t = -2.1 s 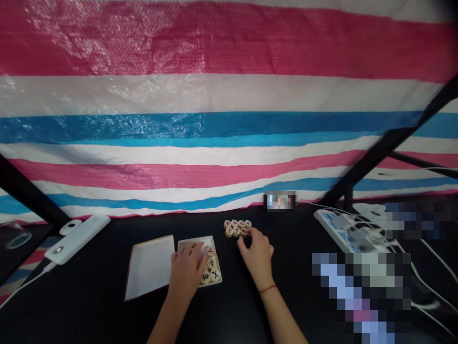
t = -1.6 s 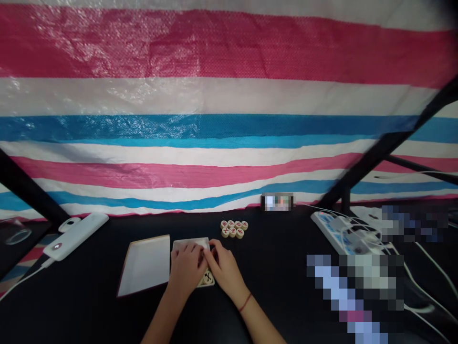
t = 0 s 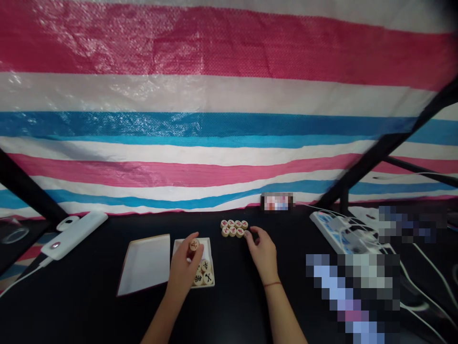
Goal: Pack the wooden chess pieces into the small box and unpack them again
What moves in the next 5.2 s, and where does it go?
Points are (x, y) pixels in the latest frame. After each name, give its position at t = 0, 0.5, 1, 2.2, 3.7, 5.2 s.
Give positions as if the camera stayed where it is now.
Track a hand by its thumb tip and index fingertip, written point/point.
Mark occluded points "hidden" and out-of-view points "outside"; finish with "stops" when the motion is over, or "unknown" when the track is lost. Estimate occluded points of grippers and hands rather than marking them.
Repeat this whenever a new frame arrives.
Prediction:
small open white box: (193, 263) (193, 263) (193, 263) (193, 263) (201, 260) (202, 261)
round wooden chess piece: (194, 245) (211, 254) (256, 235) (248, 230) stops
left hand: (200, 245)/(198, 235) (206, 261)/(214, 239) (210, 260)/(217, 254) (208, 256)/(214, 253) (187, 257)/(188, 260) (190, 263)/(191, 264)
right hand: (249, 233)/(248, 230) (210, 258)/(206, 249) (253, 236)/(255, 227) (248, 232)/(247, 228) (217, 251)/(208, 249) (221, 250)/(211, 249)

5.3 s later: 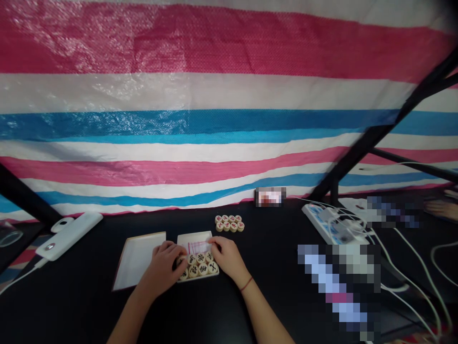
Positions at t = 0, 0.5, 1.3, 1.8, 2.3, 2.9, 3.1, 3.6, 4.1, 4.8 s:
round wooden chess piece: hidden (185, 248) (224, 231) (220, 237) (220, 237) (220, 237) (220, 237) hidden hidden hidden
round wooden chess piece: hidden hidden (181, 245) (180, 246) (193, 256) (227, 235) (226, 236) (221, 236) stops
left hand: (185, 258)/(186, 258) (188, 249)/(188, 245) (185, 246)/(184, 242) (184, 246)/(183, 237) (192, 259)/(198, 243) (192, 254)/(197, 248) (192, 254)/(196, 250) (191, 253)/(196, 252) (191, 253)/(196, 249) (186, 258)/(190, 259)
right hand: (215, 244)/(205, 243) (210, 246)/(202, 240) (224, 236)/(220, 227) (223, 239)/(220, 235) (193, 262)/(191, 251) (227, 237)/(225, 230) (227, 239)/(226, 237) (223, 240)/(222, 238) (222, 239)/(222, 238) (204, 244)/(203, 245)

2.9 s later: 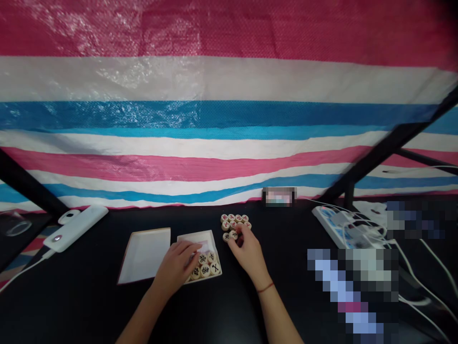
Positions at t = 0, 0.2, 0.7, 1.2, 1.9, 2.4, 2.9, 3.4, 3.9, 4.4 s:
round wooden chess piece: hidden hidden hidden hidden hidden hidden (200, 251) (239, 232) (235, 237) (234, 238)
round wooden chess piece: hidden hidden hidden hidden hidden hidden hidden hidden (192, 249) (213, 244)
left hand: (197, 253)/(203, 247) (197, 253)/(202, 249) (197, 252)/(202, 251) (196, 252)/(202, 248) (191, 257)/(194, 258) (193, 257)/(194, 257) (196, 251)/(196, 247) (185, 242)/(187, 230) (195, 251)/(195, 240) (203, 259)/(205, 242)
right hand: (234, 237)/(232, 230) (233, 239)/(233, 237) (229, 240)/(228, 238) (228, 238)/(228, 238) (210, 243)/(209, 243) (212, 242)/(210, 240) (199, 257)/(197, 247) (237, 235)/(238, 228) (227, 238)/(226, 235) (215, 249)/(213, 239)

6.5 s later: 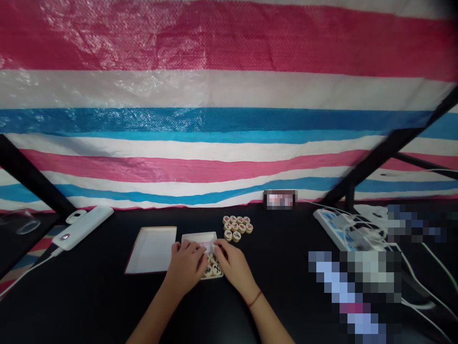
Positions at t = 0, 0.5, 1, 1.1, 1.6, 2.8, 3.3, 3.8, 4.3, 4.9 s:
round wooden chess piece: hidden (206, 259) (214, 249) (226, 240) (245, 240) hidden hidden hidden hidden hidden
round wooden chess piece: hidden hidden (206, 249) (199, 246) (188, 242) (246, 239) stops
left hand: (204, 255)/(208, 252) (206, 257)/(209, 256) (205, 250)/(207, 246) (201, 248)/(203, 243) (192, 244)/(193, 233) (204, 256)/(210, 252) (201, 255)/(207, 253) (196, 256)/(203, 252) (187, 257)/(193, 252) (200, 256)/(208, 252)
right hand: (218, 247)/(213, 246) (221, 247)/(213, 245) (215, 255)/(211, 246) (227, 245)/(224, 238) (247, 245)/(244, 240) (246, 242)/(245, 235) stops

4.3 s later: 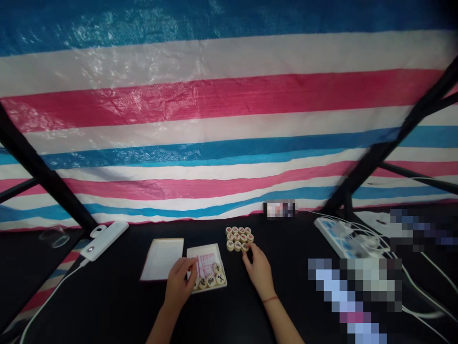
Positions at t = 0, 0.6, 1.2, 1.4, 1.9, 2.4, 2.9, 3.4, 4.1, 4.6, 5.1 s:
round wooden chess piece: (217, 268) (217, 268) (218, 266) (218, 265) (218, 263) (255, 248) stops
left hand: (194, 265)/(198, 261) (205, 264)/(213, 260) (217, 269)/(222, 268) (219, 271)/(224, 266) (220, 265)/(223, 260) (200, 274)/(202, 267) (198, 279)/(199, 273) (195, 285)/(194, 265) (200, 285)/(199, 273) (200, 291)/(198, 280) (197, 285)/(200, 282)
right hand: (246, 250)/(245, 245) (245, 249)/(246, 243) (222, 269)/(219, 261) (223, 270)/(219, 260) (225, 272)/(221, 257) (251, 251)/(252, 243) (255, 249)/(254, 240) (254, 250)/(255, 245) (236, 264)/(235, 256) (219, 280)/(215, 268) (221, 281)/(217, 270)

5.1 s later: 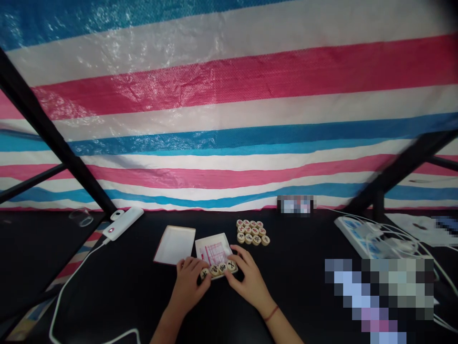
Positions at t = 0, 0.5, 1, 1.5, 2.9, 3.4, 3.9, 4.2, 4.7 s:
round wooden chess piece: (205, 273) (241, 254) (242, 250) (242, 249) hidden hidden hidden hidden hidden
round wooden chess piece: hidden (234, 256) (217, 242) (235, 259) (244, 249) stops
left hand: (206, 272)/(209, 270) (238, 257)/(237, 253) (219, 242)/(220, 235) (241, 265)/(242, 255) (231, 254)/(234, 258) (230, 254)/(234, 258) (219, 250)/(223, 250) (219, 277)/(216, 263) (215, 270)/(214, 271)
right hand: (230, 271)/(227, 260) (242, 261)/(241, 252) (243, 253)/(244, 245) (237, 267)/(234, 252) (245, 254)/(243, 246) (244, 251)/(244, 246) (241, 258)/(240, 248) (230, 275)/(227, 258) (230, 274)/(227, 258)

